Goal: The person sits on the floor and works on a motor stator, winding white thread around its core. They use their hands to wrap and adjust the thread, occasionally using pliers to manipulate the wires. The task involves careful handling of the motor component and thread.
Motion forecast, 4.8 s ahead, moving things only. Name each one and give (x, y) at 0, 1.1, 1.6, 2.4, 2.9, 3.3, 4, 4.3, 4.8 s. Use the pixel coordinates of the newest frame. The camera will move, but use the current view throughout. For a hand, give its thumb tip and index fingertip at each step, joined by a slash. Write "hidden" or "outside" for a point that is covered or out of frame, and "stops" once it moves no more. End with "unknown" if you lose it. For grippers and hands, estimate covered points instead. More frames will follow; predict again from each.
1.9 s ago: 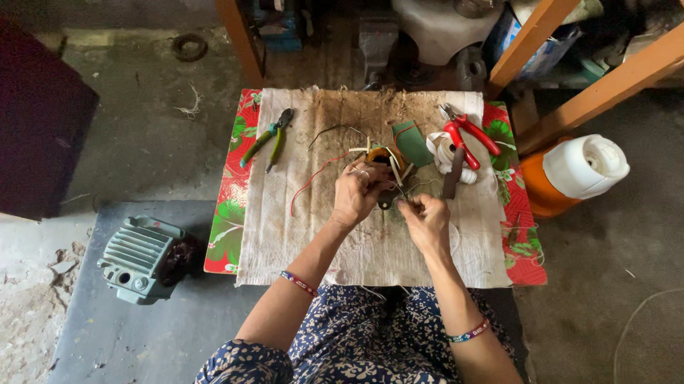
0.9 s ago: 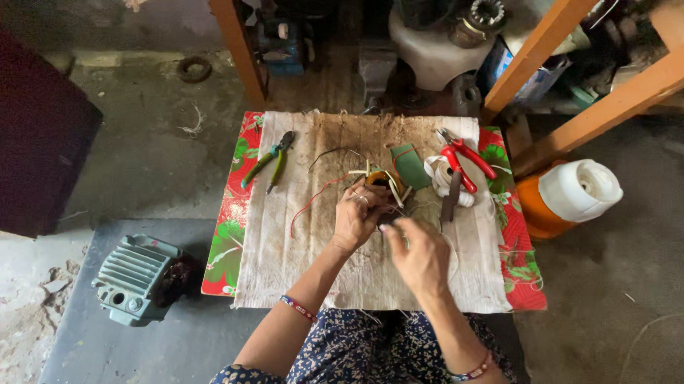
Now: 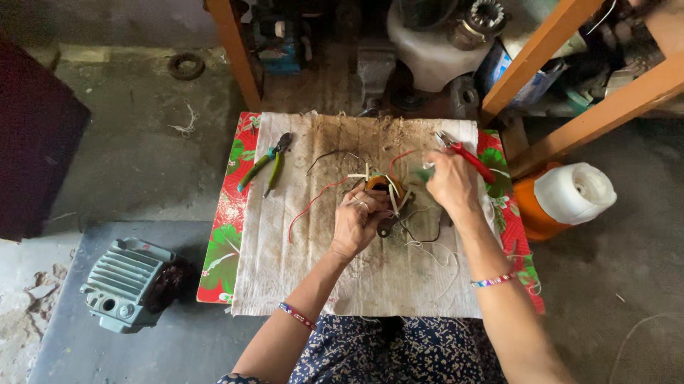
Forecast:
white binding thread: (440, 259) (440, 259) (440, 259) (440, 259) (440, 259) (440, 259) (406, 246) (431, 242) (481, 195)
right hand: (438, 175)/(434, 160) (399, 245)/(406, 234) (403, 248)/(405, 240) (392, 242)/(395, 236) (387, 240)/(393, 225) (400, 205)/(392, 193) (387, 202)/(380, 206) (391, 192)/(390, 187) (561, 168)/(570, 171)

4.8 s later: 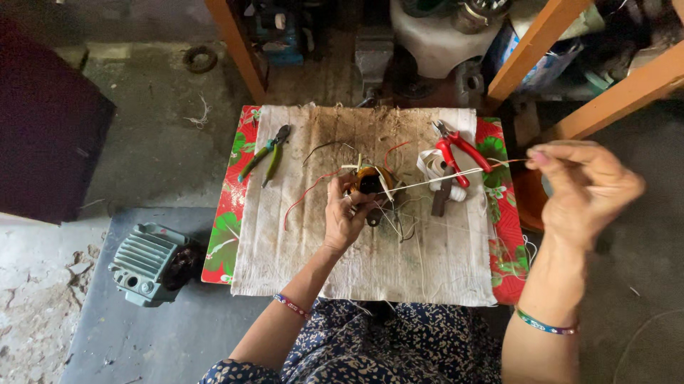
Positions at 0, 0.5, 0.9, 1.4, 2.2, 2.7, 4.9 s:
white binding thread: (438, 179) (510, 207) (416, 238) (447, 212) (395, 215) (395, 208) hidden
right hand: (539, 154)/(548, 156) (658, 213)/(666, 209) (434, 214)/(440, 194) (371, 214)/(384, 200) (404, 216)/(409, 211) (410, 219)/(409, 217) unknown

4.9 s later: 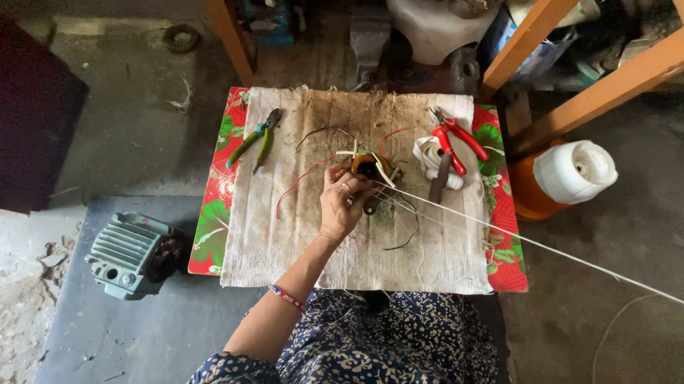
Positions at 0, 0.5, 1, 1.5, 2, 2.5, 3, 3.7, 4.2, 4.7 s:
white binding thread: hidden (459, 218) (405, 199) (461, 187) (456, 206) (395, 192) (397, 194) (474, 174) (405, 197) (405, 194)

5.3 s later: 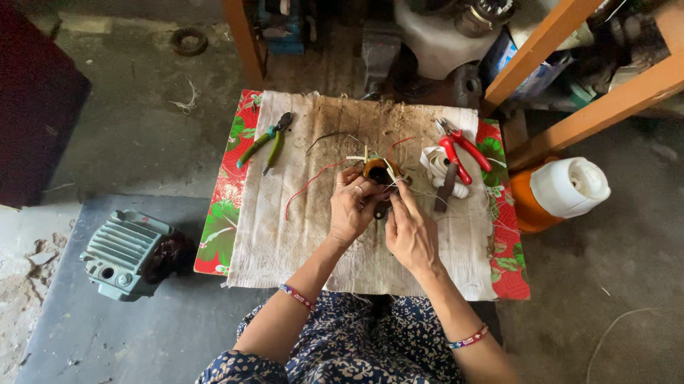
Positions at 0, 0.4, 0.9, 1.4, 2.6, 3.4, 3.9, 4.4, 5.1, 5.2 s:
white binding thread: (425, 195) (395, 182) (392, 185) (392, 192) (450, 203) (432, 206) (425, 207) (402, 200) (435, 188) (445, 189)
right hand: (392, 215)/(395, 196) (395, 218)/(398, 192) (401, 213)/(398, 190) (394, 205)/(395, 197) (579, 240)/(555, 227) unknown

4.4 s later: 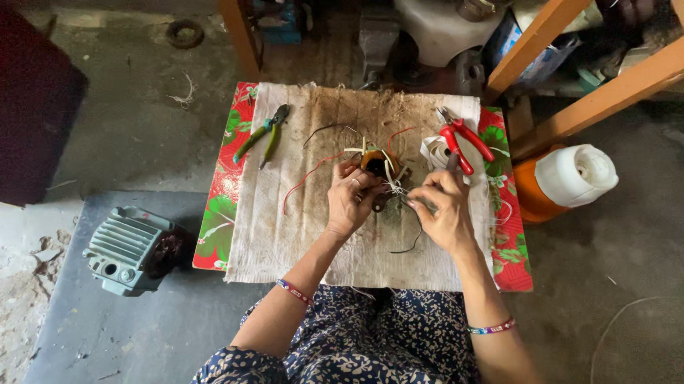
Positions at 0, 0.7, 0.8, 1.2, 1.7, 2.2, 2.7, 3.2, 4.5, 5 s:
white binding thread: (402, 192) (435, 179) (446, 181) (532, 214) (403, 189) (406, 187) (416, 183) (391, 189) (389, 190) (395, 188)
right hand: (414, 203)/(415, 196) (476, 169)/(480, 170) (501, 167)/(506, 170) (578, 198)/(589, 192) (416, 195)/(417, 174) (422, 185)/(425, 188) (443, 180)/(449, 177) (393, 192)/(395, 192) (391, 198)/(394, 200) (396, 194)/(400, 199)

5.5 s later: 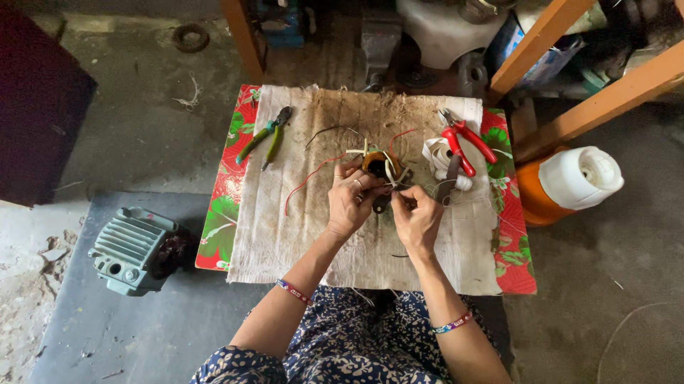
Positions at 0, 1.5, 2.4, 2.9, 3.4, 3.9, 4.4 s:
white binding thread: (397, 186) (399, 187) (401, 201) (402, 191) (401, 182) (399, 183) (400, 168)
right hand: (393, 194)/(398, 199) (406, 181)/(407, 183) (405, 192)/(383, 167) (407, 193)/(407, 176) (406, 182)/(404, 188) (409, 168)/(410, 179) (405, 157)/(406, 171)

